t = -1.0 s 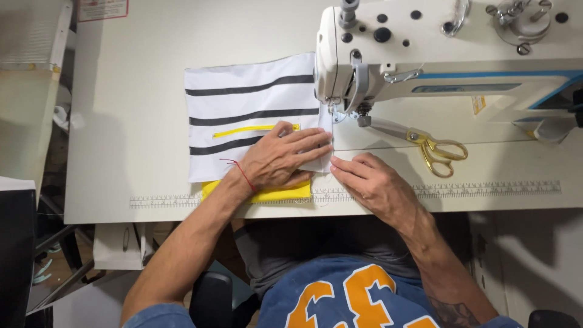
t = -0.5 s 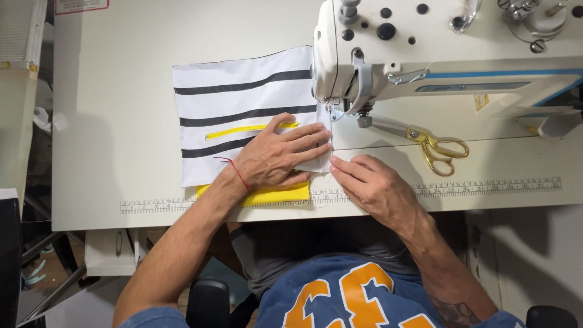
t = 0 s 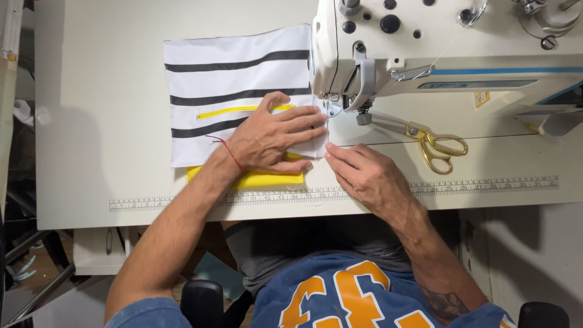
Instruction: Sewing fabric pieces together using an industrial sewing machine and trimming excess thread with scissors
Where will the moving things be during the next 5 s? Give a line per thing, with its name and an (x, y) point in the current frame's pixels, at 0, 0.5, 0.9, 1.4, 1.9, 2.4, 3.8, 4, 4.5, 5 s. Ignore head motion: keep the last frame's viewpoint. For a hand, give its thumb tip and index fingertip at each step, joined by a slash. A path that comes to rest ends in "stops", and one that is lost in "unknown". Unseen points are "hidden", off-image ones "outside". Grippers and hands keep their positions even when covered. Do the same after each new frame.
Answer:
white black-striped fabric with yellow zipper pocket: (245, 102) (244, 102) (243, 103) (243, 103) (242, 101) (258, 89) (262, 94) (258, 96) (248, 94) (248, 94)
left hand: (311, 165)/(328, 132) (309, 163)/(326, 133) (312, 150)/(321, 139) (316, 175)/(326, 135) (318, 178)/(323, 135) (328, 141)/(328, 133) (313, 146)/(334, 130) (317, 137)/(330, 131) (309, 144)/(329, 131) (313, 145)/(334, 125)
right hand: (332, 167)/(325, 159) (336, 160)/(326, 153) (335, 159)/(323, 149) (334, 162)/(324, 150) (340, 163)/(327, 147) (353, 152)/(332, 135) (356, 160)/(346, 147) (349, 159)/(347, 138) (343, 159)/(328, 147) (345, 154)/(332, 144)

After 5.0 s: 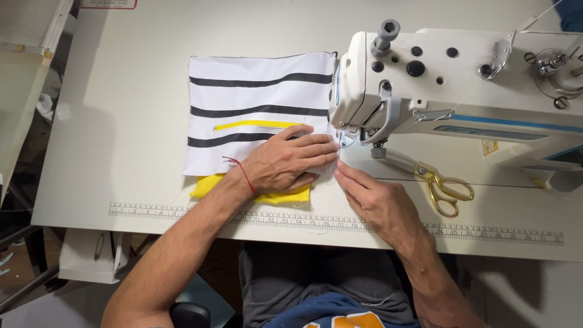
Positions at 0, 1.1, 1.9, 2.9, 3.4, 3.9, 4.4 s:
white black-striped fabric with yellow zipper pocket: (260, 120) (264, 105) (264, 100) (262, 93) (262, 88) stops
left hand: (316, 176)/(339, 159) (322, 161)/(336, 144) (320, 155)/(333, 149) (319, 150)/(332, 146) (318, 142)/(331, 140) (315, 132)/(331, 134) (316, 135)/(331, 135)
right hand: (347, 189)/(336, 178) (340, 173)/(335, 159) (342, 171)/(334, 158) (361, 186)/(356, 161) (522, 201)/(567, 187) (521, 201)/(557, 185) (519, 203)/(559, 186)

